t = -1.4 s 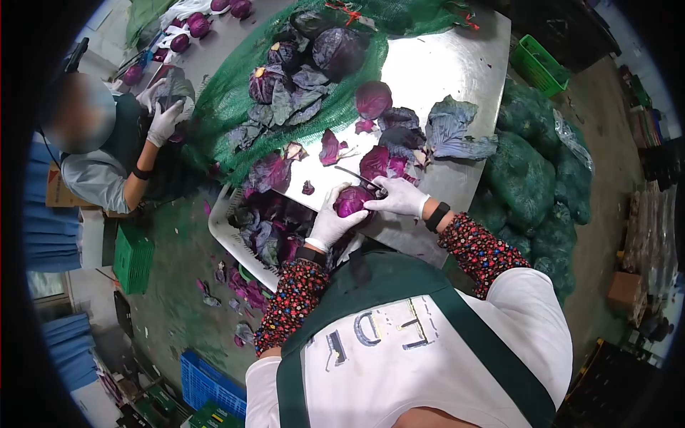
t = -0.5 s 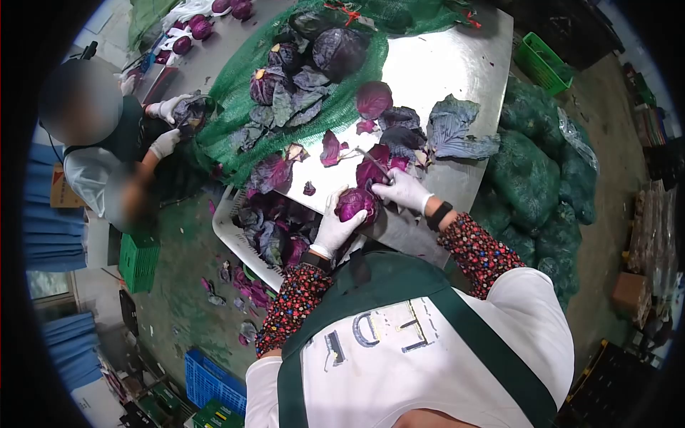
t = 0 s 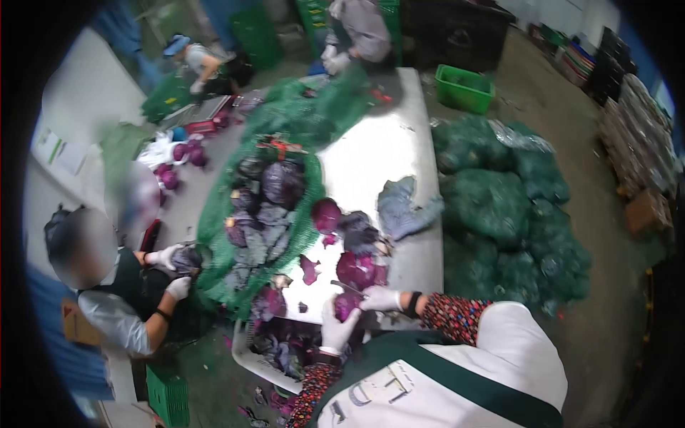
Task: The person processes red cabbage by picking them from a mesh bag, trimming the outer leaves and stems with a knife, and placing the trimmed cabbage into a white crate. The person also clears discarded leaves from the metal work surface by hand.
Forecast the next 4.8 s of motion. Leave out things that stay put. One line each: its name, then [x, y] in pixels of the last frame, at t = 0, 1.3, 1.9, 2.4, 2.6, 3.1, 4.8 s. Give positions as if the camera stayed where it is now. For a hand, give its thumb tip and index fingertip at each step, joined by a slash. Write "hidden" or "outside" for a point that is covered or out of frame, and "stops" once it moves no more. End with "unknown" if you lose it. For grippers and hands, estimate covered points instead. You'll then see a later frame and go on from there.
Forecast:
small red cabbage: [347, 306] [342, 305] [342, 304] [330, 302] [338, 302] [337, 298] [293, 314]
curved knife: [351, 290] [350, 286] [359, 278] [347, 280] [341, 280] [334, 271] [311, 275]
left hand: [357, 311]/[337, 295] [348, 304]/[329, 300] [345, 302]/[332, 298] [333, 305]/[315, 289] [348, 307]/[327, 287] [355, 304]/[326, 282] [269, 304]/[292, 291]
right hand: [361, 308]/[366, 309] [355, 309]/[362, 292] [368, 296]/[361, 294] [350, 279]/[347, 266] [354, 295]/[350, 280] [348, 282]/[352, 277] [316, 307]/[318, 301]

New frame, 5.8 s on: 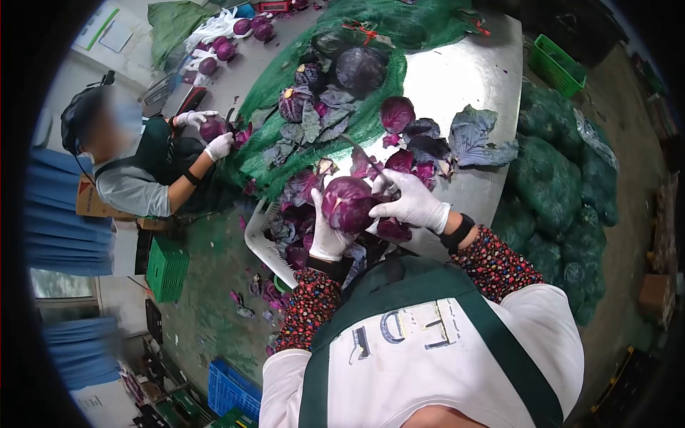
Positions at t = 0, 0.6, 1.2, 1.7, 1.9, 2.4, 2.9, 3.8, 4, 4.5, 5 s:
small red cabbage: [348, 203] [320, 189] [271, 131] [265, 97] [271, 77] stops
red cabbage with dark outer leaves: [294, 104] [294, 104] [294, 104] [294, 104] [294, 104] [296, 102] [298, 103] [390, 197] [394, 197] [395, 193] [405, 190]
curved knife: [372, 166] [361, 284] hidden hidden hidden hidden hidden [410, 184] [413, 203] [410, 198] [413, 178]
large blue-green cabbage leaf: [478, 139] [478, 139] [478, 139] [423, 128] [388, 141] hidden hidden hidden hidden hidden hidden
round purple cabbage leaf: [397, 113] [397, 113] [397, 113] [389, 113] [376, 116] [356, 117] stops
dark cabbage leaves: [426, 139] [426, 139] [426, 139] [401, 150] [370, 167] hidden hidden hidden hidden hidden hidden
pile of purple cabbage leaves: [410, 171] [410, 171] [410, 171] [393, 164] [368, 176] [318, 216] hidden hidden hidden hidden hidden
left hand: [319, 188]/[352, 179] [305, 196]/[339, 180] [248, 125]/[268, 116] [253, 86]/[261, 92] [281, 75]/[266, 79] [297, 89]/[280, 101] [295, 106]/[279, 94] [395, 212]/[375, 174] [405, 212]/[377, 171] [400, 198]/[387, 175] [410, 210]/[401, 164]
right hand: [372, 214]/[380, 195] [378, 289]/[372, 278] [505, 136]/[511, 130] [421, 160]/[424, 142] [389, 172]/[390, 155] [330, 218]/[326, 215] [379, 169]/[376, 162] [422, 205]/[424, 188] [423, 218]/[428, 214] [420, 211]/[427, 204] [421, 187]/[423, 189]

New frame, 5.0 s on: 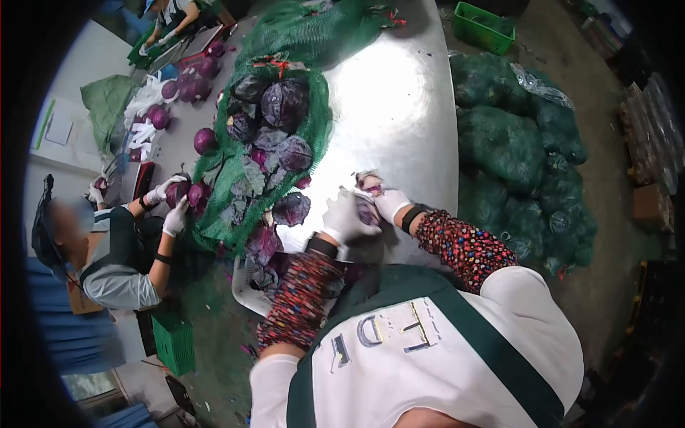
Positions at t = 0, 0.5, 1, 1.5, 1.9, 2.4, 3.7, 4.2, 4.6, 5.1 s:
red cabbage with dark outer leaves: [361, 212] [336, 235] [349, 227] [345, 233] [349, 239] [327, 235] [332, 230] [341, 221] [329, 240] [334, 238]
curved knife: [366, 195] [360, 201] [361, 209] [362, 217] [350, 217] [335, 218] [325, 227] [339, 197] [349, 183] [351, 187]
cut cabbage stem end: [368, 182] [377, 138] stops
cupped purple cabbage leaf: hidden hidden [343, 196] [345, 169] stops
bright purple cabbage leaf: hidden hidden hidden hidden [354, 208] [341, 197] stops
left hand: [371, 230]/[349, 188] [339, 241]/[308, 225] [355, 237]/[318, 199] [349, 233]/[333, 217] [361, 253]/[328, 225] [334, 238]/[303, 235] [342, 239]/[320, 217] [352, 233]/[319, 213] [338, 252]/[299, 233] [351, 246]/[311, 232]
right hand: [376, 201]/[379, 202] [367, 213]/[367, 203] [353, 182]/[350, 173] [359, 224]/[357, 207] [384, 189]/[383, 186] [349, 230]/[348, 215] [341, 231]/[334, 207] [349, 198]/[347, 196] [349, 187]/[359, 181] [339, 226]/[337, 210]

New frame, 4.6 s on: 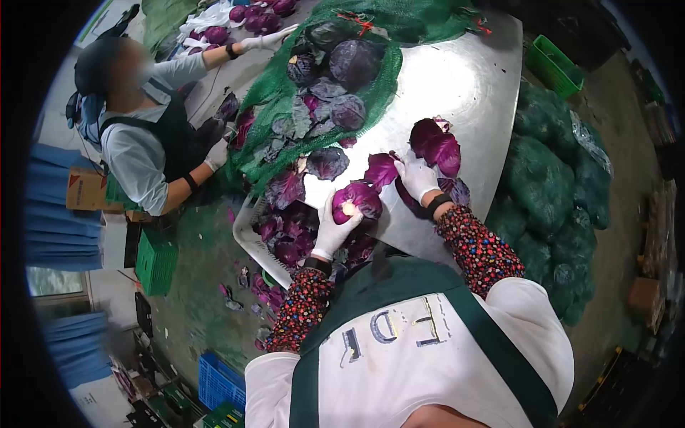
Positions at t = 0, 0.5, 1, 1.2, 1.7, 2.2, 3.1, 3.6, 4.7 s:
red cabbage with dark outer leaves: [356, 204] [363, 204] [368, 217] [370, 212] [377, 205] [374, 210] [370, 206] [361, 208] [370, 207]
curved knife: [395, 157] [395, 162] [395, 167] [396, 167] [398, 168] [401, 168] [375, 187] hidden [394, 171]
left hand: [362, 219]/[329, 188] [377, 218]/[341, 191] [372, 245]/[348, 198] [383, 231]/[348, 192] [388, 225]/[360, 185] [379, 231]/[358, 189] [376, 228]/[346, 182] [375, 221]/[330, 194] [384, 236]/[372, 186]
right hand: [395, 161]/[404, 159] [374, 193]/[376, 179] [404, 180]/[404, 168] [389, 209]/[393, 184] [391, 209]/[392, 188] [414, 181]/[411, 177] [379, 194]/[374, 181] [395, 176]/[406, 154] [404, 182]/[402, 191]

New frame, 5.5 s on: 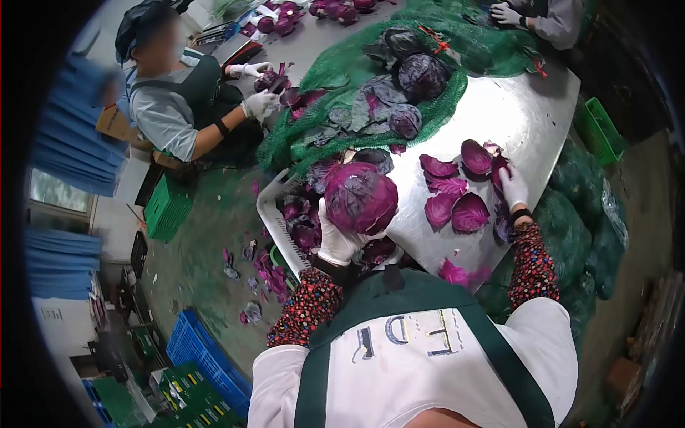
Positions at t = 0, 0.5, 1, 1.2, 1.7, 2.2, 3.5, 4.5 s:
red cabbage with dark outer leaves: [360, 199] [355, 192] [367, 189] [370, 190] [364, 197] [380, 208] [425, 201] [423, 221]
curved knife: [419, 178] [405, 169] [407, 199] [418, 183] [419, 188] [419, 191] [438, 203] [437, 215]
gray-purple cabbage leaf: [503, 223] [503, 223] [503, 223] [503, 223] [479, 241] hidden hidden hidden
left hand: [314, 197]/[364, 182] [319, 201]/[346, 181] [336, 202]/[356, 180] [329, 195]/[367, 177] [320, 202]/[381, 190] [392, 221]/[365, 188] [432, 221]/[415, 177] [429, 241]/[421, 201]
right hand: [500, 169]/[508, 164] [394, 190]/[397, 192] [396, 212]/[394, 206] [409, 217]/[405, 207] [487, 238]/[489, 220] [406, 197]/[408, 190] [450, 216]/[450, 215] [438, 221]/[441, 212]

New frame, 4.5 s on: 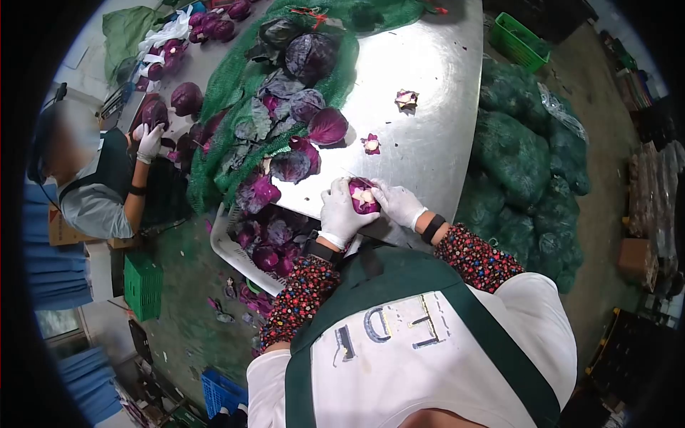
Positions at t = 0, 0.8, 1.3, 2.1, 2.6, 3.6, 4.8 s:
red cabbage with dark outer leaves: [360, 198] [353, 200] [360, 195] [343, 191] [345, 186] [334, 202] [336, 197]
curved knife: [371, 185] [362, 189] [365, 166] [372, 181] [347, 179] hidden [352, 162]
left hand: [374, 214]/[348, 179] [370, 214]/[336, 188] [377, 211]/[341, 183] [356, 201]/[326, 178] [356, 198]/[337, 175] [348, 213]/[311, 189] [347, 217]/[313, 176]
right hand: [374, 191]/[375, 180] [369, 196]/[372, 183] [382, 183]/[376, 172] [371, 187]/[368, 178] [357, 185]/[360, 167] [372, 164]/[380, 147] [363, 176]/[367, 174]

